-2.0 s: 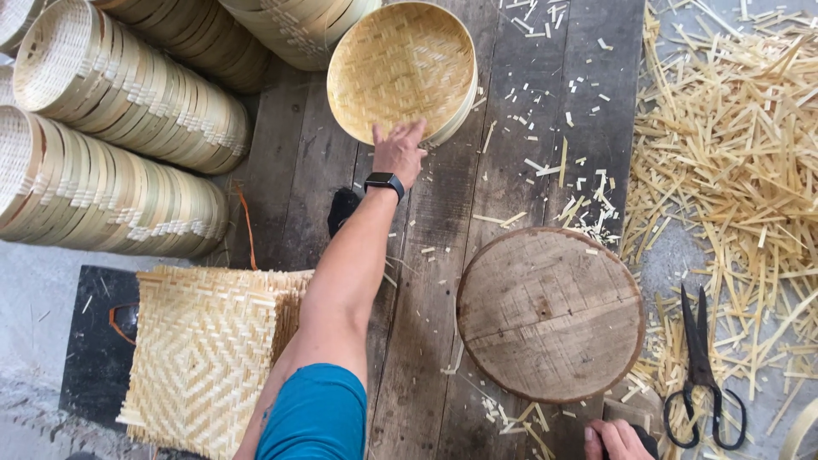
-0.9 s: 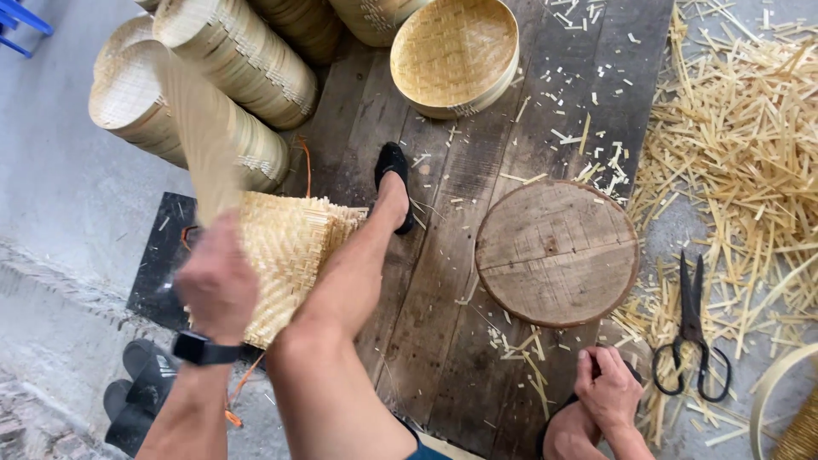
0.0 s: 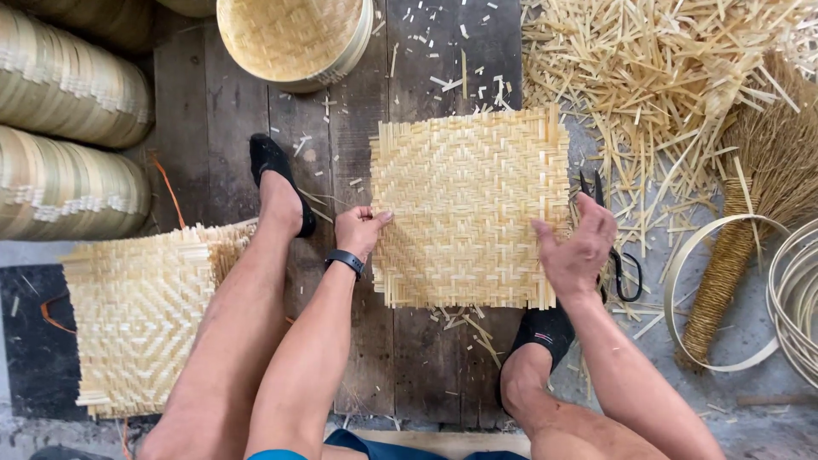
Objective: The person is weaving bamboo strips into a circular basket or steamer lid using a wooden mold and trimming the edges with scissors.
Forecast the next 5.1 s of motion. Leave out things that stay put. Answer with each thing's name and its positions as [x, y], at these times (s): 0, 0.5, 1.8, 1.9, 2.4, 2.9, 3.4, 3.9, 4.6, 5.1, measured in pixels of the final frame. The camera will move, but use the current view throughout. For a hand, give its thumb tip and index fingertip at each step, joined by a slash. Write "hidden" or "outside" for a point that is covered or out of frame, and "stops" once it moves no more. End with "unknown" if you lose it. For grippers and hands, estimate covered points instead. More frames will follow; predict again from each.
square woven bamboo mat: [470, 211] [515, 216] [467, 208] stops
thin bamboo hoop: hidden hidden outside outside [653, 201] [559, 157] [518, 135] [507, 252] [471, 175] [465, 206]
left hand: [390, 214]/[381, 217] [496, 284]/[496, 280] [376, 190]/[322, 166] [383, 168]/[333, 136] [500, 97]/[511, 144] [387, 149]/[408, 176] [368, 164]/[388, 190] [416, 141]/[408, 171] [358, 186]/[376, 179] [384, 212]/[377, 200]
right hand: [531, 221]/[565, 202] [473, 256]/[474, 221] outside/[810, 300] outside outside [763, 152]/[697, 168] [718, 131]/[659, 157] [611, 147]/[644, 193] [580, 175]/[579, 165] [547, 210]/[555, 200]

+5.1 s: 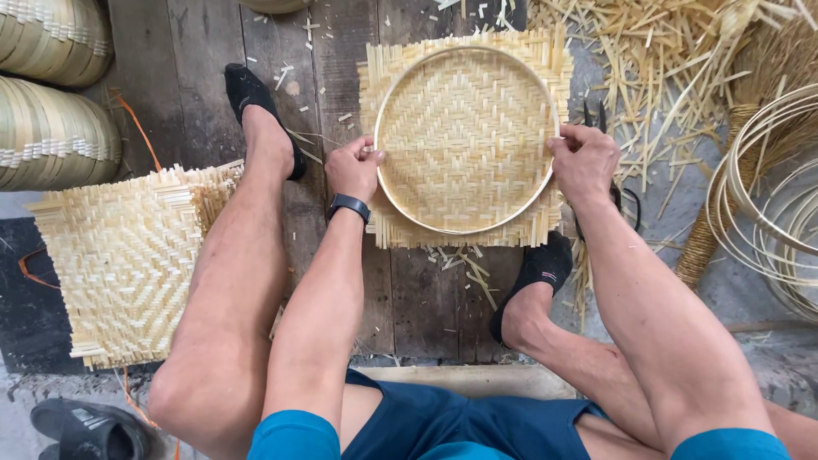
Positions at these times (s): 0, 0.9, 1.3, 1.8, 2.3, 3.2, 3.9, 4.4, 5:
square woven bamboo mat: [464, 138] [464, 138] [464, 138] [481, 112] [484, 119] [477, 142] [483, 144] [476, 149] [501, 68]
thin bamboo hoop: [467, 139] [476, 138] [476, 139] [481, 132] [483, 142] [476, 151] [482, 151] [478, 152] [500, 71]
left hand: [379, 149]/[371, 136] [393, 151]/[385, 147] [391, 150]/[385, 146] [477, 37]/[476, 26] [473, 36]/[474, 41] [474, 31]/[463, 62] [425, 30]/[423, 35] [385, 100]/[400, 130] [370, 58]/[364, 59]
right hand: [553, 139]/[560, 129] [558, 136]/[566, 130] [559, 138]/[565, 134] [441, 217]/[442, 162] [493, 39]/[497, 17] [548, 39]/[546, 76] outside/[462, 10] [391, 78]/[438, 75] [718, 99]/[730, 98]

